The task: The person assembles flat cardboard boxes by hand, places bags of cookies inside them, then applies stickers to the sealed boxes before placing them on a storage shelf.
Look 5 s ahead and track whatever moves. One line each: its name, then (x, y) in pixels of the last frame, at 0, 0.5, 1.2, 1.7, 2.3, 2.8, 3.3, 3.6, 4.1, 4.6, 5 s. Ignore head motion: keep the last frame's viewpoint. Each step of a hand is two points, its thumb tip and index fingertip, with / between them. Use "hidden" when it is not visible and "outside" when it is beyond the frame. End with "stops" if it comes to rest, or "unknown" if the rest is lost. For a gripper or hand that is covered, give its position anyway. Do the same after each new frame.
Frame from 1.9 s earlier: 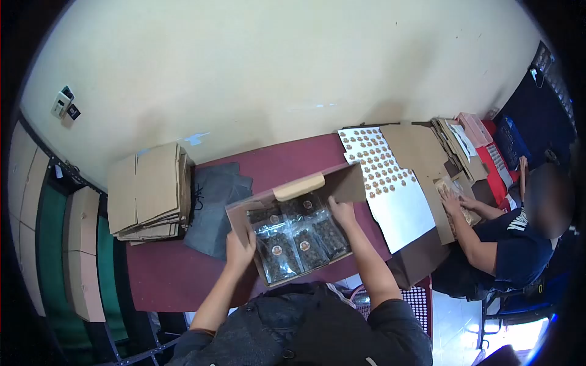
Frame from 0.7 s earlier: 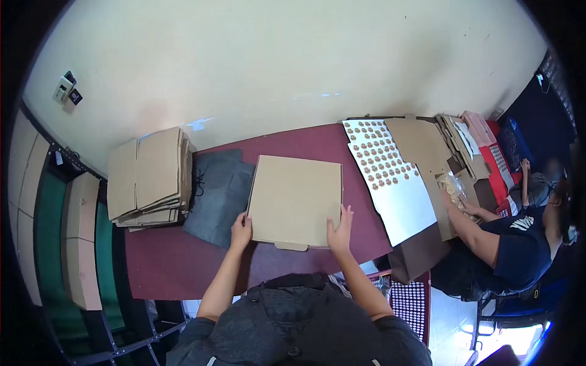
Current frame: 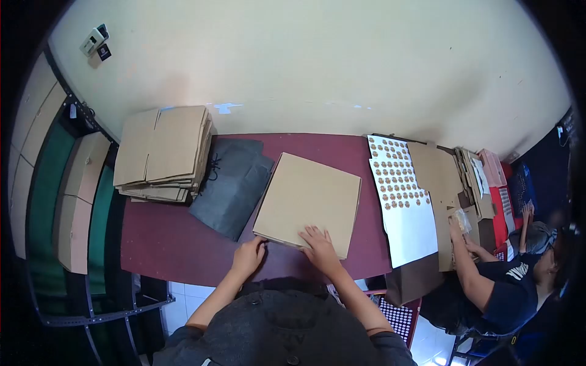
brown cardboard box with lid: (309, 205) (308, 203) (309, 203) (309, 203) (310, 203) (309, 203) (309, 203) (310, 205) (305, 217) (305, 211) (305, 211)
left hand: (262, 245)/(262, 241) (260, 246)/(262, 237) (259, 239)/(261, 235) (259, 246)/(263, 236) (259, 246)/(263, 235) (259, 246)/(262, 234) (264, 244)/(268, 239) (291, 253)/(293, 231) (292, 278)/(297, 259) (372, 268)/(376, 262) (398, 243)/(403, 232)
right hand: (304, 251)/(301, 230) (305, 247)/(304, 234) (306, 245)/(306, 227) (306, 246)/(305, 234) (303, 251)/(303, 225) (305, 249)/(305, 226) (297, 249)/(301, 228) (307, 248)/(311, 231) (325, 263)/(330, 247) (373, 247)/(375, 241) (409, 217)/(409, 213)

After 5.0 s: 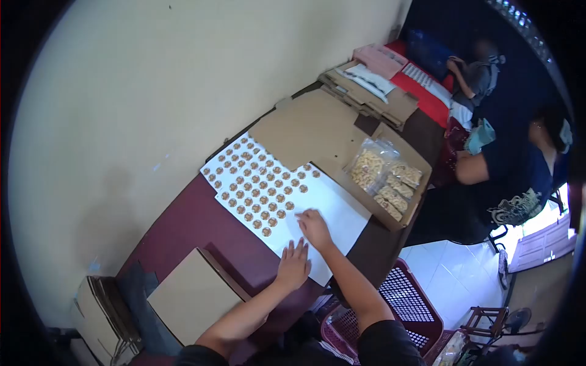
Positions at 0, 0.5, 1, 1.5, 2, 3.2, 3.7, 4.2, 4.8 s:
brown cardboard box with lid: (203, 301) (203, 301) (203, 301) (203, 301) (203, 301) (207, 300) (208, 296) (212, 293) (217, 294)
round logo sticker: (289, 205) (289, 206) (297, 202) (298, 246) (224, 320) (242, 334) (259, 328) (258, 312) (284, 309)
left hand: (309, 262)/(305, 245) (312, 252)/(313, 239) (311, 254)/(312, 241) (292, 253)/(292, 241) (207, 342)/(211, 333) (228, 357)/(218, 341) (237, 353)/(221, 333) (256, 351)/(240, 331) (257, 326)/(253, 309)
right hand: (301, 222)/(298, 217) (295, 214)/(291, 207) (297, 205)/(299, 203) (299, 253)/(303, 248) (230, 340)/(227, 329) (238, 347)/(239, 344) (250, 340)/(254, 339) (257, 324)/(255, 323) (276, 316)/(283, 318)

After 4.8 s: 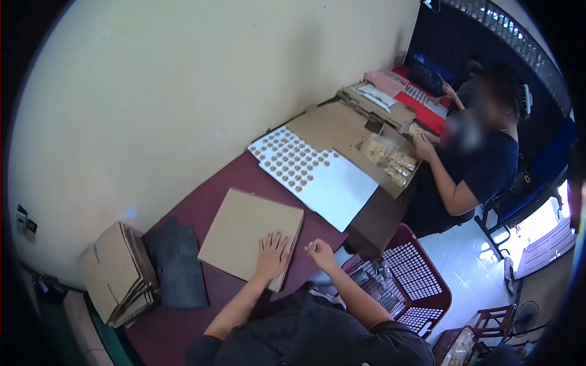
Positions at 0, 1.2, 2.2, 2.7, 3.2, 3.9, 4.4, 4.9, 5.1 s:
round logo sticker: (310, 247) (299, 243) (292, 248) stops
left hand: (288, 254)/(288, 236) (282, 255)/(286, 240) (282, 256)/(287, 244) (280, 258)/(289, 247) (279, 258)/(288, 247) (277, 258)/(283, 248) stops
right hand: (306, 246)/(311, 249) (303, 244)/(301, 246) (294, 250)/(295, 253) (294, 251)/(293, 254) (293, 254)/(296, 255) (292, 246)/(298, 246) (295, 248)/(292, 250) (293, 249)/(292, 250) (294, 248)/(297, 251)

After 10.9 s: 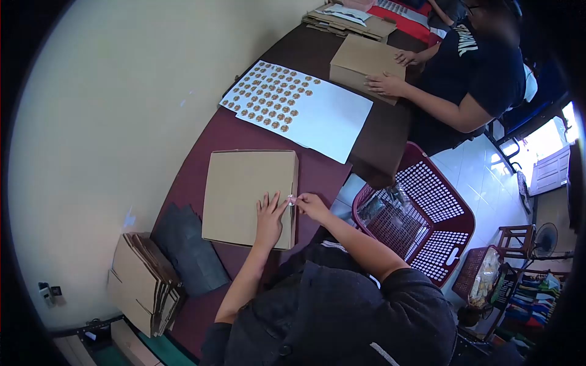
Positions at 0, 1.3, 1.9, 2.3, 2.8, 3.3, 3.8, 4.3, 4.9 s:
left hand: (276, 214)/(289, 199) (272, 211)/(276, 193) (273, 211)/(276, 195) (274, 210)/(276, 194) (274, 212)/(276, 195) (275, 211)/(275, 195) (274, 211)/(275, 195) (272, 217)/(274, 202) (255, 251)/(245, 249)
right hand: (291, 200)/(295, 205) (289, 195)/(292, 197) (289, 198)/(295, 206) (290, 195)/(297, 195) (286, 200)/(296, 207) (285, 195)/(291, 202) (288, 199)/(294, 200) (291, 191)/(300, 192) (280, 166)/(289, 146)

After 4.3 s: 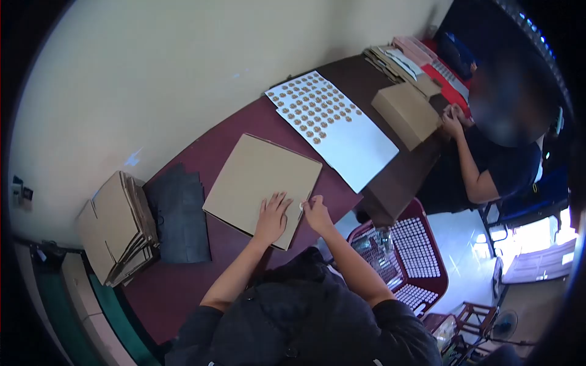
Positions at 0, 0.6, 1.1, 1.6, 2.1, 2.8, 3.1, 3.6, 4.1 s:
brown cardboard box with lid: (264, 189) (261, 195) (255, 212) (121, 253) (138, 360) (105, 358) (91, 340) (65, 307) (64, 293)
round logo sticker: (302, 206) (299, 216) (273, 249) (180, 310) outside (130, 365) (104, 340) (58, 289) (64, 281)
left hand: (282, 215)/(289, 202) (251, 241)/(239, 236) (230, 259)/(228, 249) (130, 338)/(119, 313) outside outside outside (81, 320)/(76, 335) (79, 310)/(74, 317)
right hand: (306, 199)/(312, 202) (306, 173)/(319, 159) (308, 247)/(316, 223) (234, 282)/(232, 241) (175, 345)/(149, 308) (111, 328)/(108, 313) (89, 298)/(91, 292) (50, 258)/(52, 258) (56, 255)/(58, 254)

